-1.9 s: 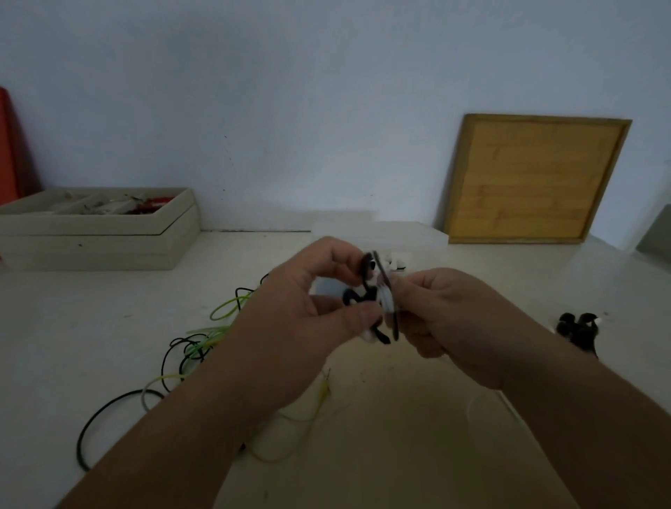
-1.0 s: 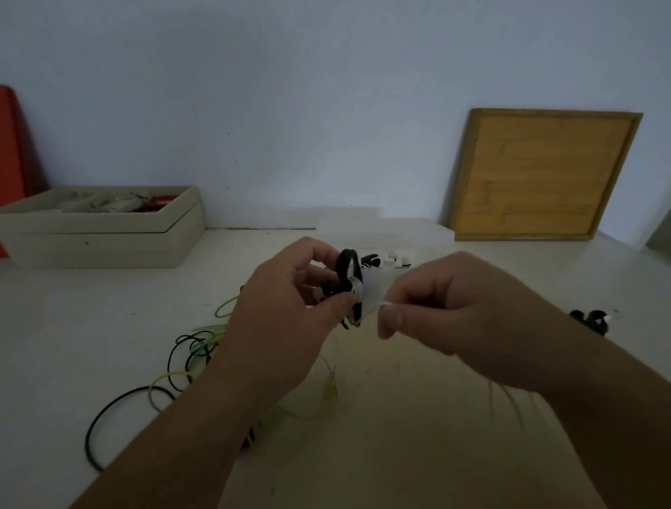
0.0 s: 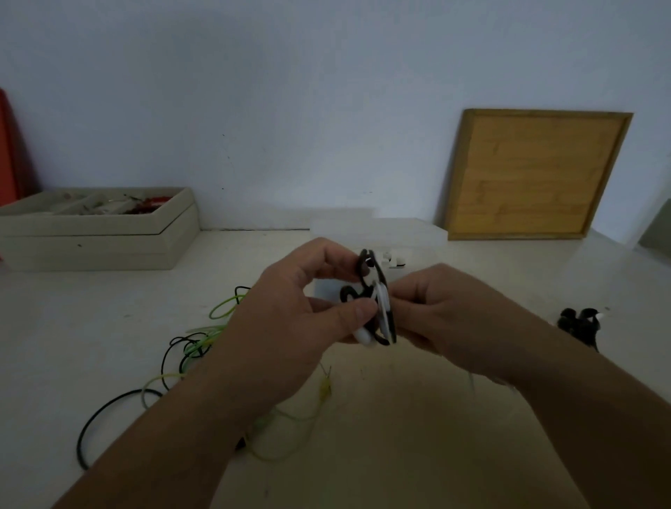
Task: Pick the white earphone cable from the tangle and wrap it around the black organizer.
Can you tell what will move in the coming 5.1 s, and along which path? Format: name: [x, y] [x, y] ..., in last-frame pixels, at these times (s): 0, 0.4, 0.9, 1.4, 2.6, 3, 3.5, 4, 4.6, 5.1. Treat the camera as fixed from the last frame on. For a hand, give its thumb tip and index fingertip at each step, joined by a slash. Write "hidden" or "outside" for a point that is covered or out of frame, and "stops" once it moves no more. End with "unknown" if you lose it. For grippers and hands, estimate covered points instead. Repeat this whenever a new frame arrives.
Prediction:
black cable organizer: [372, 297] [343, 279] [343, 282] [371, 315] [309, 314] [324, 326] [325, 317] [363, 334] [335, 277] [320, 280]
white earphone cable: [382, 300] [353, 285] [354, 289] [381, 320] [367, 288] [364, 296] [331, 320] [376, 322] [345, 281] [331, 291]
left hand: [371, 307]/[369, 281] [344, 276]/[341, 264] [342, 286]/[339, 271] [373, 328]/[382, 302] [319, 312]/[314, 303] [333, 322]/[331, 313] [341, 313]/[326, 302] [371, 337]/[373, 323] [342, 281]/[337, 265] [330, 279]/[318, 266]
right hand: [370, 294]/[381, 334] [361, 324]/[350, 352] [365, 332]/[358, 358] [392, 272]/[396, 297] [487, 266]/[474, 255] [518, 242]/[511, 208] [326, 334]/[353, 350] [405, 245]/[397, 270] [342, 319]/[353, 357] [343, 328]/[350, 355]

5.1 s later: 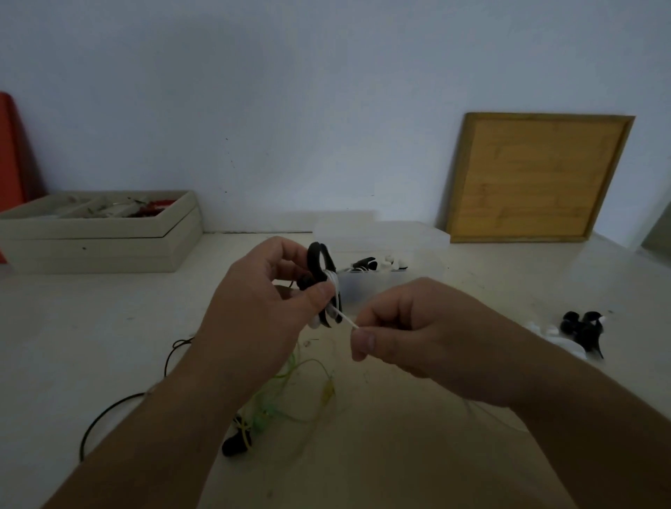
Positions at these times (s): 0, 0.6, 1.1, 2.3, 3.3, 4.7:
black cable organizer: [323, 283] [378, 329] [340, 275] [274, 256] [345, 282] [347, 289]
white earphone cable: [334, 294] [386, 327] [350, 279] [318, 288] [356, 286] [355, 292]
left hand: [333, 282]/[321, 269] [384, 342]/[387, 312] [337, 278]/[335, 266] [278, 244]/[266, 244] [352, 286]/[343, 271] [352, 290]/[343, 278]
right hand: [346, 331]/[353, 358] [388, 264]/[394, 286] [349, 313]/[350, 352] [524, 276]/[512, 276] [373, 296]/[367, 331] [360, 333]/[366, 369]

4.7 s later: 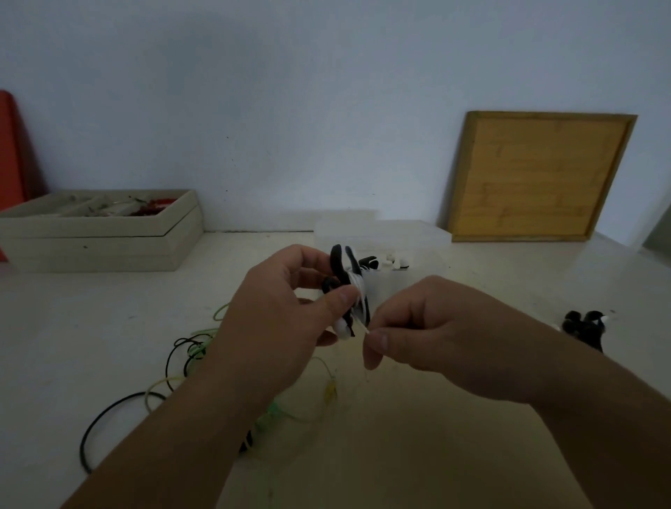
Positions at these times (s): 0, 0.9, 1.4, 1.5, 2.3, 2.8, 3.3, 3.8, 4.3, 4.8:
black cable organizer: [348, 288] [386, 326] [343, 274] [327, 270] [370, 321] [370, 292] [319, 262] [321, 258] [337, 275] [378, 318]
white earphone cable: [356, 291] [395, 322] [352, 279] [337, 276] [377, 318] [376, 296] [329, 272] [334, 272] [347, 280] [382, 322]
left hand: [353, 289]/[344, 276] [398, 340]/[396, 311] [347, 276]/[342, 263] [330, 265]/[325, 259] [388, 332]/[382, 304] [374, 300]/[375, 276] [319, 256]/[316, 256] [322, 251]/[317, 251] [352, 279]/[338, 266] [390, 335]/[386, 307]
right hand: [361, 332]/[368, 368] [398, 257]/[410, 289] [363, 301]/[365, 340] [350, 313]/[352, 349] [386, 264]/[397, 296] [372, 285]/[372, 326] [358, 330]/[354, 352] [404, 320]/[359, 283] [353, 296]/[346, 325] [387, 267]/[395, 303]

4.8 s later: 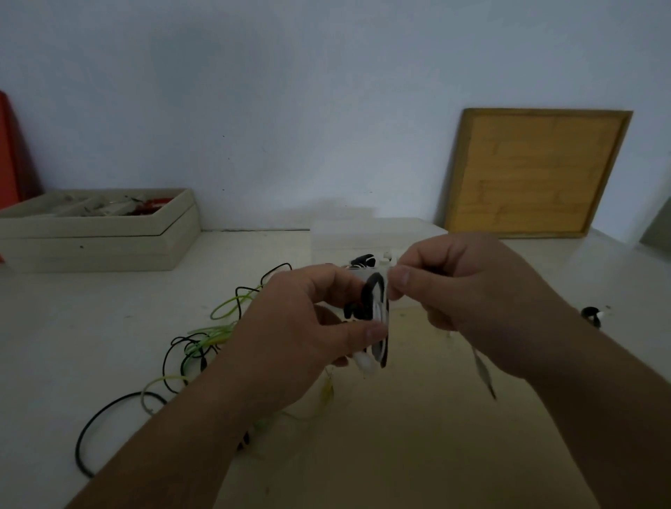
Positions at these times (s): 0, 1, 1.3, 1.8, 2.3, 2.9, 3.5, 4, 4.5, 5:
black cable organizer: [373, 315] [379, 300] [343, 276] [333, 275] [345, 288] [362, 307] [374, 326] [375, 320] [388, 333] [375, 335]
white earphone cable: [377, 319] [382, 302] [348, 282] [337, 284] [351, 294] [375, 308] [385, 341] [387, 328] [397, 344] [355, 336]
left hand: [386, 332]/[381, 304] [385, 312]/[378, 286] [342, 284]/[337, 264] [335, 282]/[327, 268] [351, 302]/[352, 274] [370, 324]/[379, 288] [380, 351]/[405, 320] [380, 339]/[392, 307] [391, 358]/[405, 315] [389, 343]/[361, 304]
right hand: [383, 265]/[390, 300] [370, 271]/[372, 309] [342, 312]/[355, 354] [355, 315]/[359, 353] [374, 303]/[367, 325] [391, 272]/[398, 298] [395, 288]/[421, 324] [402, 272]/[435, 313] [396, 284]/[427, 319] [355, 293]/[374, 321]

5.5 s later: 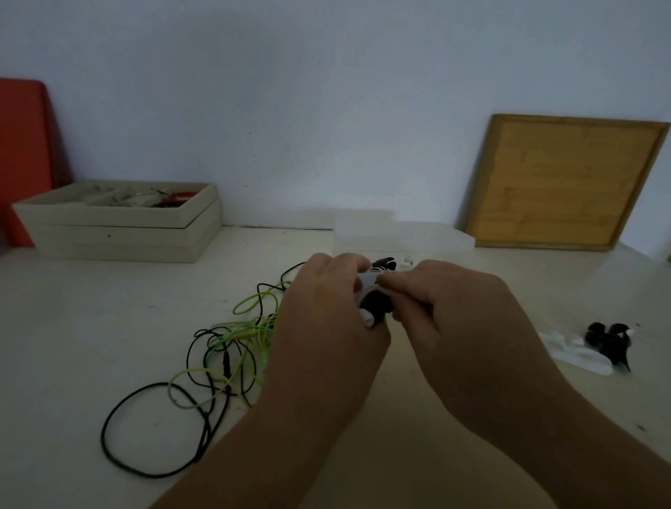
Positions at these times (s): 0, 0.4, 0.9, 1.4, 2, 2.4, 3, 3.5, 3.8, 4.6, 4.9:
black cable organizer: [376, 304] [373, 296] [363, 278] [375, 262] [380, 283] [381, 288] [383, 298] [382, 293] [378, 289] [362, 312] [370, 292]
white earphone cable: [367, 299] [367, 294] [356, 286] [373, 273] [379, 286] [380, 292] [375, 301] [380, 292] [377, 289] [361, 314] [379, 295]
left hand: [374, 305]/[370, 272] [394, 293]/[384, 285] [394, 282]/[396, 265] [363, 270]/[385, 249] [376, 280]/[392, 266] [370, 294]/[392, 277] [375, 292]/[418, 282] [377, 289]/[410, 276] [370, 286]/[395, 268] [348, 290]/[348, 279] [378, 296]/[383, 269]
right hand: [382, 283]/[363, 278] [377, 293]/[369, 292] [364, 293]/[357, 280] [387, 280]/[390, 273] [399, 284]/[386, 264] [404, 291]/[392, 273] [391, 297]/[386, 282] [397, 279]/[383, 273] [400, 288]/[383, 268] [376, 306]/[358, 315] [436, 284]/[418, 273]

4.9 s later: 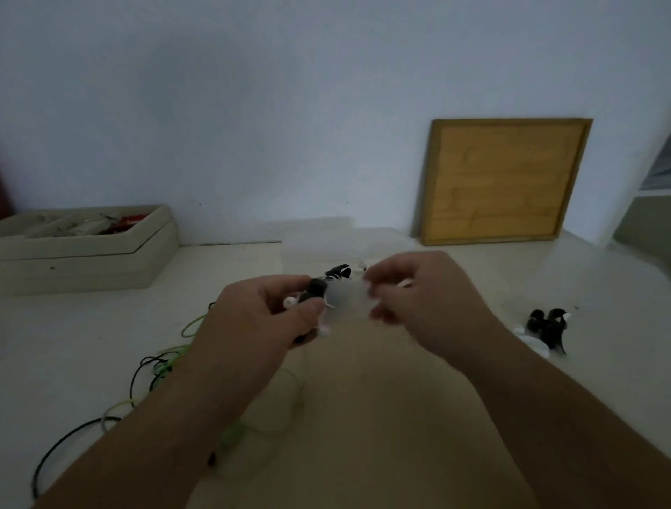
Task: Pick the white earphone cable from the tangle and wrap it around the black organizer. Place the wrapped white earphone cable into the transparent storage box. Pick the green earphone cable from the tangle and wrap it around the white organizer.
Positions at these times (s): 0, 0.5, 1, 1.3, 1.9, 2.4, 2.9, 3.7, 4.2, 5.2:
black cable organizer: [312, 302] [372, 244] [398, 258] [405, 267] [399, 277] stops
white earphone cable: [321, 304] [379, 259] [407, 261] hidden hidden hidden hidden hidden hidden hidden
tangle of green, yellow and black earphone cables: [168, 369] [168, 369] [168, 369] [168, 369] [168, 369] [168, 369] [214, 394] [236, 372] [260, 366] [256, 353]
left hand: [319, 306]/[324, 279] [379, 242]/[384, 222] [404, 251]/[397, 258] [407, 271]/[385, 268] [397, 270]/[383, 275] [253, 305]/[263, 290] [226, 323]/[248, 337] [251, 352]/[241, 339] [271, 301]/[268, 334] [196, 310]/[208, 285]
right hand: [379, 288]/[363, 279] [421, 281]/[405, 211] [434, 277]/[426, 221] [434, 279]/[418, 244] [438, 271]/[428, 252] [303, 363]/[276, 346] [349, 309]/[339, 306] [367, 330]/[348, 316] [272, 339]/[292, 364] [333, 339]/[344, 343]

